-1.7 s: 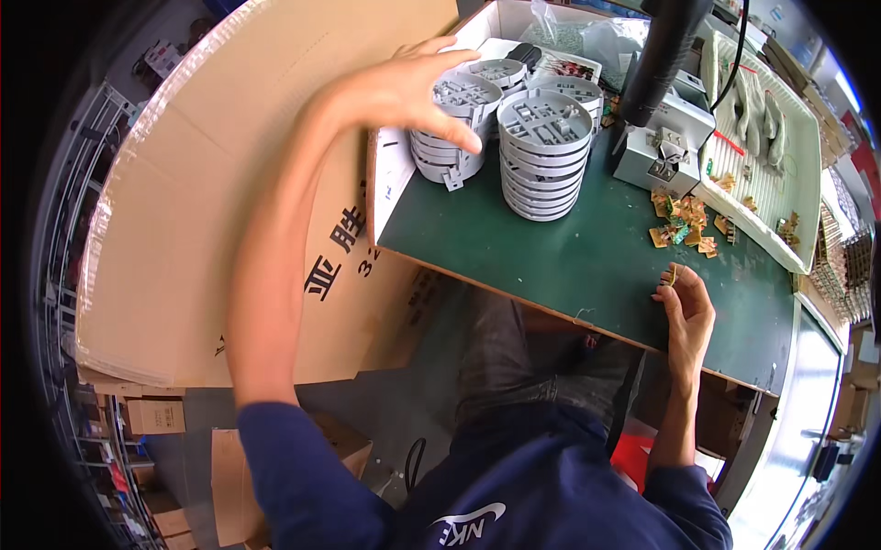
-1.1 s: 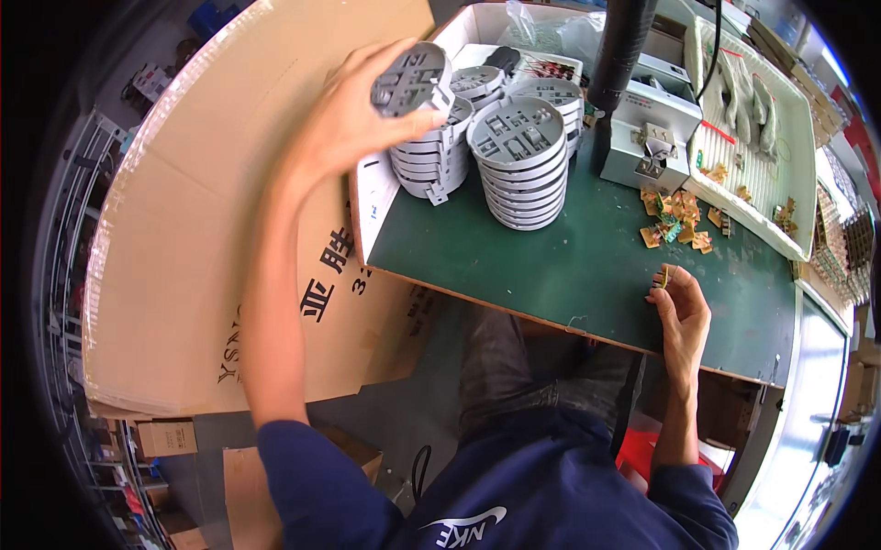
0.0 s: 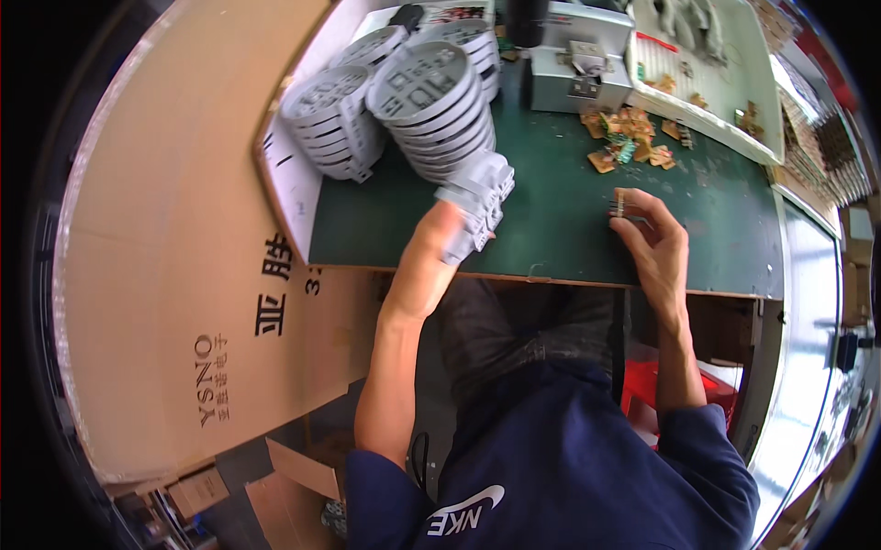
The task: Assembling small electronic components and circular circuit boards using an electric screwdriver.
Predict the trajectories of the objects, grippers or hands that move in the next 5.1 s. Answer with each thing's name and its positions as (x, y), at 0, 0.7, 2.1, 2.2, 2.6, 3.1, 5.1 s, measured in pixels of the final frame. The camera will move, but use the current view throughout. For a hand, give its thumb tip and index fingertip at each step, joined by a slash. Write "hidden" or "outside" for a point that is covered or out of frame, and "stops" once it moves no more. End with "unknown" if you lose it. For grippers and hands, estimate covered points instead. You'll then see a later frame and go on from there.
round grey plastic housing: (476, 203) (548, 202) stops
small circuit board: (617, 205) (600, 222) (545, 175) stops
black electric screwdriver: (527, 21) (527, 21) (527, 21) (527, 21) (515, 5) (591, 15) (576, 82)
left hand: (447, 201)/(485, 167) (567, 227)/(573, 203) (578, 241)/(528, 177) stops
right hand: (614, 222)/(618, 192) (596, 243)/(593, 203) (566, 176)/(564, 137) (574, 113)/(586, 71) outside outside (533, 50)/(531, 16)

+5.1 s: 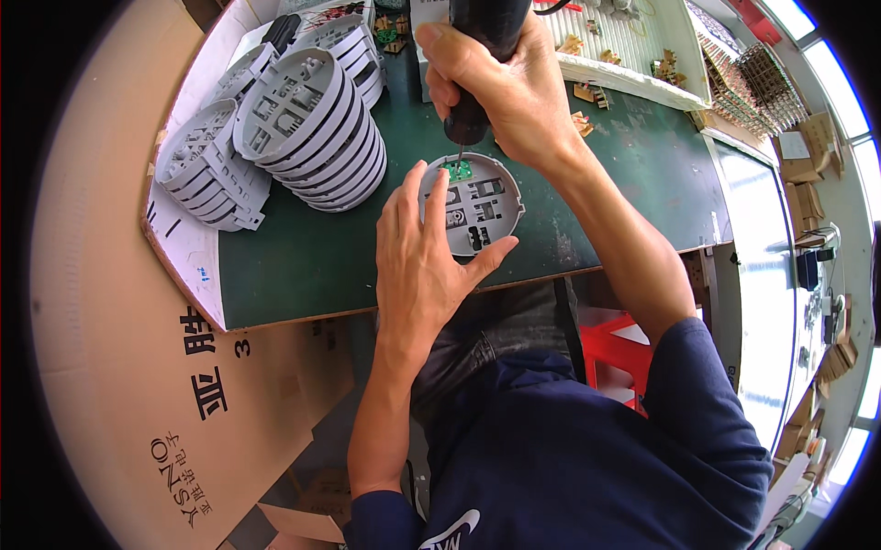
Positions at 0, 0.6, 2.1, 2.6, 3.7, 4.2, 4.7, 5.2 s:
round grey plastic housing: (471, 203) (469, 198) (514, 199) (750, 245) (798, 378) stops
round grey plastic housing: (289, 104) (289, 104) (289, 104) (290, 94) (282, 109) (279, 107) (317, 100) (282, 95)
black electric screwdriver: (479, 55) (462, 67) outside stops
stack of round grey housings: (317, 140) (317, 140) (317, 140) (317, 140) (300, 146) (295, 137) (337, 151) (305, 147)
left hand: (511, 239)/(439, 174) (506, 240)/(445, 171) (312, 158)/(311, 42) (320, 158)/(293, 48) (206, 192)/(246, 172) (210, 163)/(264, 149) (230, 151)/(295, 130) (316, 183)/(226, 119)
right hand: (420, 26)/outside (393, 55)/(392, 13) (523, 211)/(515, 172) (767, 248)/(766, 247) (326, 120)/(350, 78) (311, 104)/(304, 105) (365, 191)/(397, 116) (360, 235)/(374, 162)

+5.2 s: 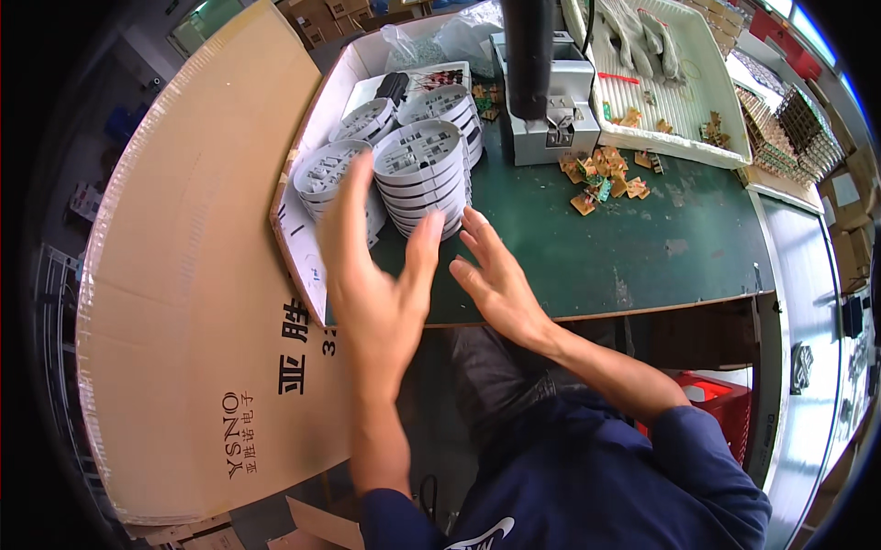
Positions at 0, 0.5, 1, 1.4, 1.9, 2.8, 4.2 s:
round grey plastic housing: (417, 151) (406, 138) (527, 272) (530, 269) (490, 256) (529, 254) (544, 247)
small circuit board: hidden hidden (596, 197) (621, 205) (609, 206) (627, 224) (555, 214)
left hand: (437, 217)/(372, 159) (427, 169)/(389, 107) (532, 319)/(516, 225) (529, 322)/(537, 222) (415, 246)/(501, 210) (548, 283)/(533, 224) (578, 283)/(500, 213)
right hand: (456, 267)/(469, 211) (587, 215)/(582, 181) (595, 215)/(593, 188) (620, 217)/(623, 193) (627, 227)/(616, 200) (631, 232)/(618, 210) (563, 226)/(549, 199)

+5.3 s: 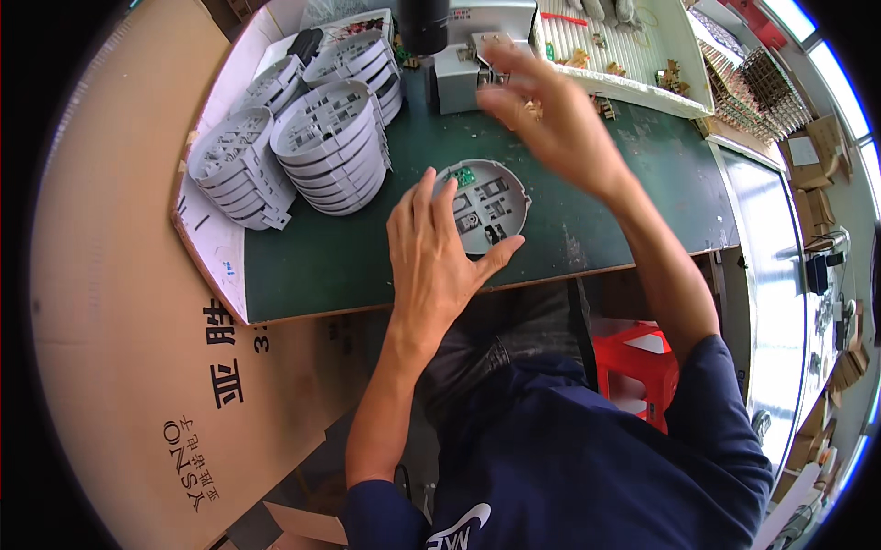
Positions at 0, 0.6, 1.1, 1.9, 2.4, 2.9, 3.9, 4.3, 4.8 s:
round grey plastic housing: (480, 206) (479, 209) (480, 211) (481, 209) (481, 208) (485, 211) (768, 259) (786, 277) (786, 277)
round grey plastic housing: (321, 118) (321, 118) (321, 118) (321, 118) (321, 118) (321, 118) (399, 196) (473, 203) (479, 199)
black electric screwdriver: (424, 26) (497, 5) (498, 23) (470, 70) (447, 74) (474, 23) outside stops
right hand: (481, 101)/(477, 58) outside outside (414, 52)/(413, 30) (386, 71)/(414, 63) (423, 38)/(436, 10) (787, 256)/(786, 253) (586, 171)/(599, 154) (549, 173)/(552, 153)

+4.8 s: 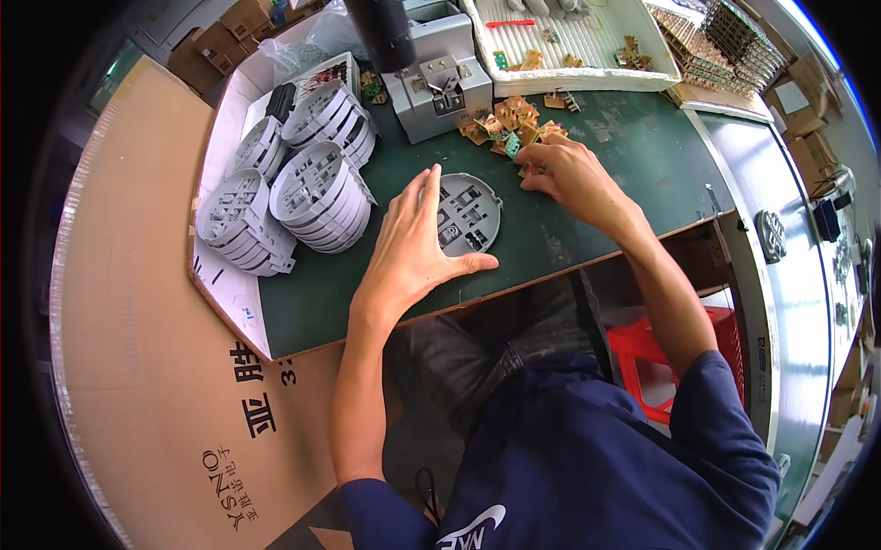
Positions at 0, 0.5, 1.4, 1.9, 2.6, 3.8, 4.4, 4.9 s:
round grey plastic housing: (461, 216) (431, 238) (452, 225) (466, 226) stops
small circuit board: (529, 169) (528, 166) (541, 181) (506, 198) (485, 210) (486, 209) (480, 212) (473, 210)
left hand: (495, 267)/(432, 166) (395, 267)/(437, 182) (462, 251)/(454, 205) (490, 222)/(485, 200) (477, 230)/(471, 218) (467, 227)/(459, 216) (478, 235)/(461, 223) (476, 231)/(457, 220)
right hand: (526, 177)/(526, 158) (531, 179)/(522, 159) (553, 197)/(538, 165) (510, 221)/(492, 189) (491, 231)/(477, 198) (491, 231)/(473, 191) (484, 233)/(471, 196) (483, 227)/(470, 190)

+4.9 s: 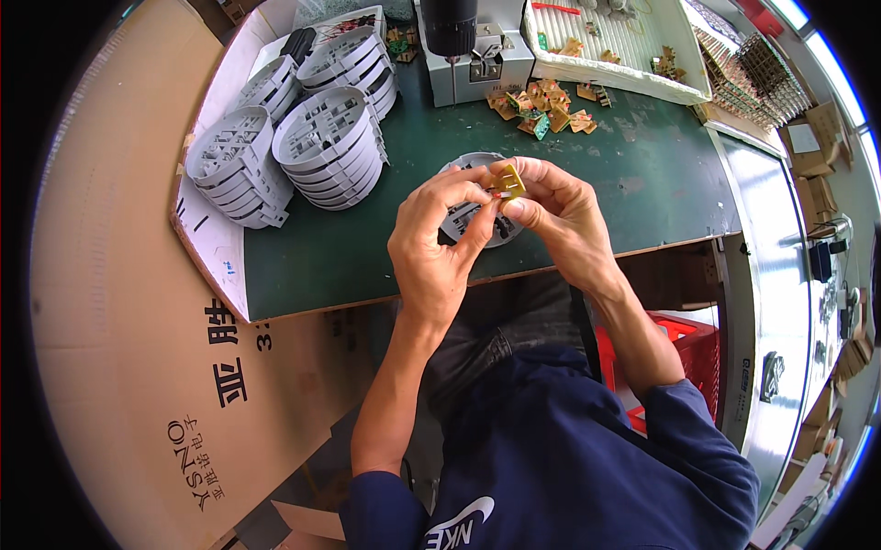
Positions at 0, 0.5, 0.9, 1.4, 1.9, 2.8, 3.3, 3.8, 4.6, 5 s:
small circuit board: (508, 183) (463, 169) (464, 168) (459, 170) (459, 169) (472, 181) (472, 193) (478, 199) stops
left hand: (497, 206)/(481, 192) (518, 233)/(449, 164) (511, 234)/(452, 170) (510, 236)/(449, 170) (510, 235)/(446, 169) (458, 198)/(449, 188) (459, 206)/(457, 202) (469, 214)/(463, 210) (467, 224)/(460, 210) (467, 223)/(457, 207)
right hand: (507, 204)/(497, 163) (484, 174)/(461, 151) (487, 179)/(466, 156) (480, 177)/(477, 165) (483, 176)/(480, 164) (487, 191)/(462, 162) (489, 206)/(461, 178) (496, 211)/(465, 188) (491, 224)/(460, 192) (489, 224)/(461, 188)

